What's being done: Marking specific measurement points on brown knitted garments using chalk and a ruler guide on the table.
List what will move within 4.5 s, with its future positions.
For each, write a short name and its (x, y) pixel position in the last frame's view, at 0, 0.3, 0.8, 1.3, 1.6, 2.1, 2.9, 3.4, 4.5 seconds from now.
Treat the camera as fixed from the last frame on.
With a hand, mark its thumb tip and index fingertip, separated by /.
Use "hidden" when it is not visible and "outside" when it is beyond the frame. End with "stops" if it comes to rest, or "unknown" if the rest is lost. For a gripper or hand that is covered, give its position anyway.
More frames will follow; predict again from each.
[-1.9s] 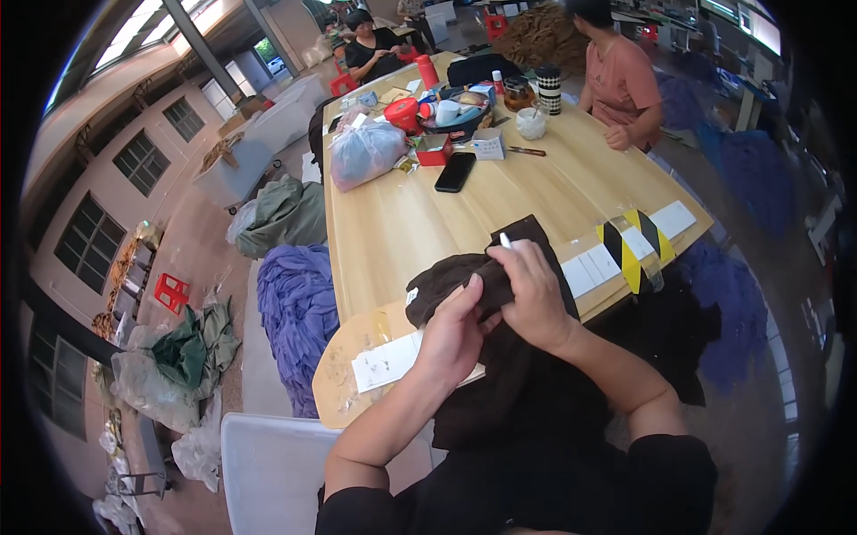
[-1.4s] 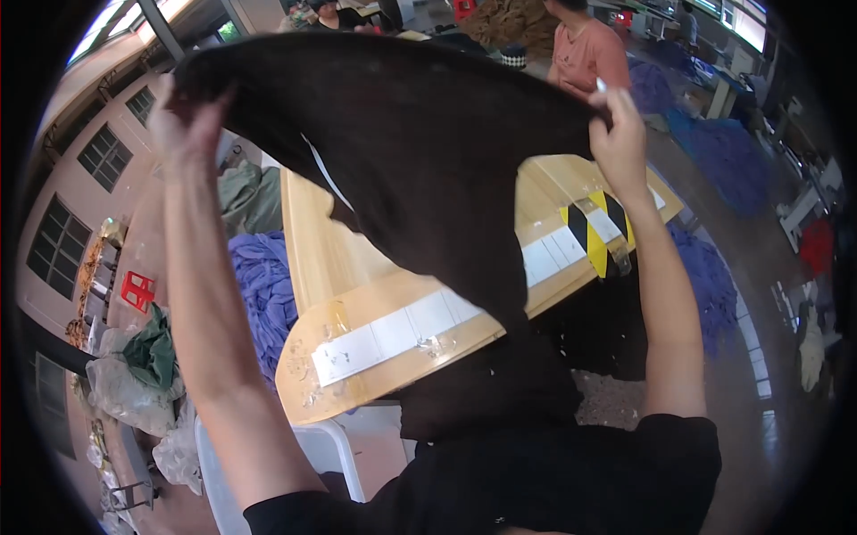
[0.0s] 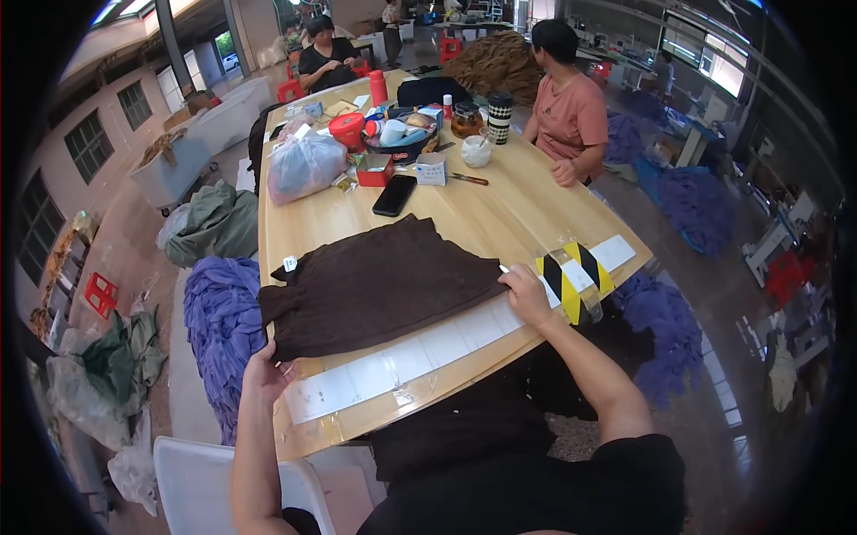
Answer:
brown knitted garment: (382, 288) (387, 286) (401, 279) (399, 278) (397, 278) (397, 277) (399, 277) (397, 279) (410, 260)
white chalk stick: (505, 269) (517, 285) (523, 294) (520, 294) (519, 293) (520, 293) (521, 292) hidden (521, 295)
left hand: (270, 340)/(282, 341) (305, 319)/(316, 323) (334, 292)/(341, 297) (334, 289)/(341, 294) (334, 290)/(340, 294) (334, 290)/(342, 294) (333, 289)/(341, 294) (333, 289)/(342, 295) (320, 238)/(327, 240)
right hand: (511, 285)/(505, 282) (524, 300)/(520, 299) (525, 309)/(520, 308) stops

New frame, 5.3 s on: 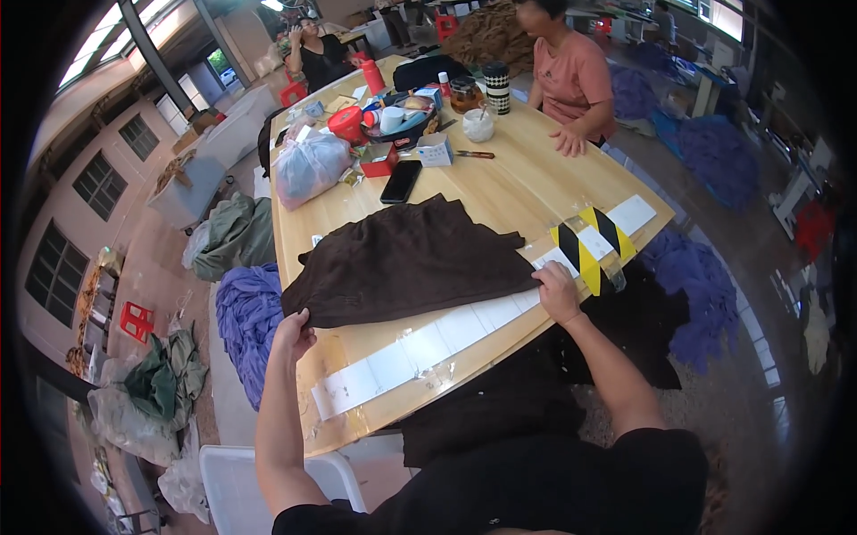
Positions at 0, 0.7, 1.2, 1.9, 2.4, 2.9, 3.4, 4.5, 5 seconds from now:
brown knitted garment: (406, 265) (381, 309) (383, 311) (421, 290) (436, 283) (432, 286) (430, 288) (419, 292) (416, 302)
white chalk stick: (538, 266) (540, 252) (542, 244) (540, 260) (543, 263) (545, 261) (560, 261) (503, 288) (451, 320)
left hand: (306, 309)/(308, 316) (329, 382)/(330, 385) (335, 386)/(335, 385) (537, 294)/(541, 283) (541, 300)/(547, 285) (545, 299)/(548, 288) (566, 313)/(561, 286) (565, 314)/(562, 291) (571, 306)/(567, 286)
right hand: (545, 283)/(540, 279) (554, 253)/(545, 248) (554, 259)/(544, 254) (551, 271)/(543, 269) (554, 273)/(548, 274) (554, 266)/(544, 260) (556, 267)/(551, 265) (503, 294)/(506, 292) (453, 325)/(455, 321)

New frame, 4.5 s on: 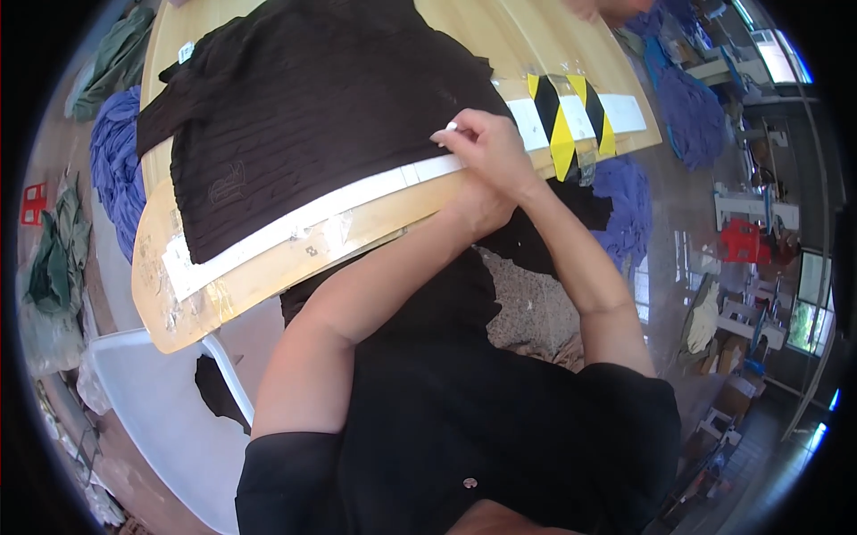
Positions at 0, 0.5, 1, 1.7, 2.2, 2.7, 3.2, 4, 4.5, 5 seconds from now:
brown knitted garment: (321, 107) (315, 119) (320, 116) (327, 106) (290, 125) (102, 295) (210, 453) stops
brown knitted garment: (435, 294) (435, 294) (435, 294) (435, 294) (435, 294) (435, 294) (435, 294) (367, 267) (390, 295) (380, 299)
white chalk stick: (450, 128) (362, 158) (289, 192) (242, 222) (467, 103) (362, 269) (341, 383) (441, 226) (456, 320) (447, 319)
left hand: (514, 189)/(519, 159) (526, 182)/(529, 155) (532, 183)/(529, 152) (533, 180)/(528, 147) (311, 78)/(301, 31) (50, 327)/(54, 313) (270, 350)/(256, 332) (233, 343)/(242, 330) (301, 373)/(285, 357) (297, 341)/(295, 338)
right hand: (447, 138)/(451, 135) (364, 167)/(367, 161) (290, 197)/(292, 193) (243, 227)/(241, 225) (482, 107)/(465, 95) (379, 306)/(363, 287) (373, 404)/(357, 401) (414, 249)/(405, 231) (482, 353)/(465, 341) (466, 357)/(456, 335)

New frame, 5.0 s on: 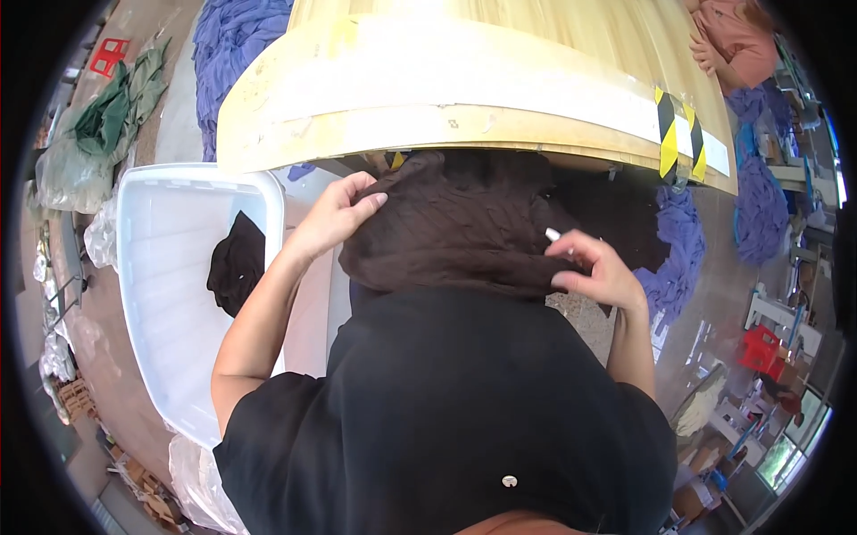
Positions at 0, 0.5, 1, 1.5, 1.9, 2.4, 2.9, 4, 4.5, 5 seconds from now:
brown knitted garment: (455, 230) (474, 228) (476, 229) (458, 204) (490, 235) (474, 225) (482, 175) (481, 154) (489, 143) (497, 131)
white chalk stick: (553, 235) (560, 144) (550, 178) (525, 163) (589, 178) (653, 198) (696, 169) hidden (650, 114) (664, 119)
left hand: (390, 206)/(386, 205) (396, 246)/(421, 226) (470, 171)/(483, 172) (460, 127)/(462, 127) (480, 139)/(483, 144) (195, 83)/(221, 71) (278, 107)/(294, 97) (313, 93)/(307, 92) (623, 155)/(634, 128) (625, 158)/(635, 129)
right hand: (557, 280)/(554, 255) (531, 192)/(542, 171) (532, 203)/(535, 189) (509, 216)/(515, 182) (519, 175)/(512, 136) (636, 221)/(630, 201) (682, 165)/(685, 160) (634, 113)/(637, 109) (645, 116)/(649, 108) (667, 119)/(662, 112)

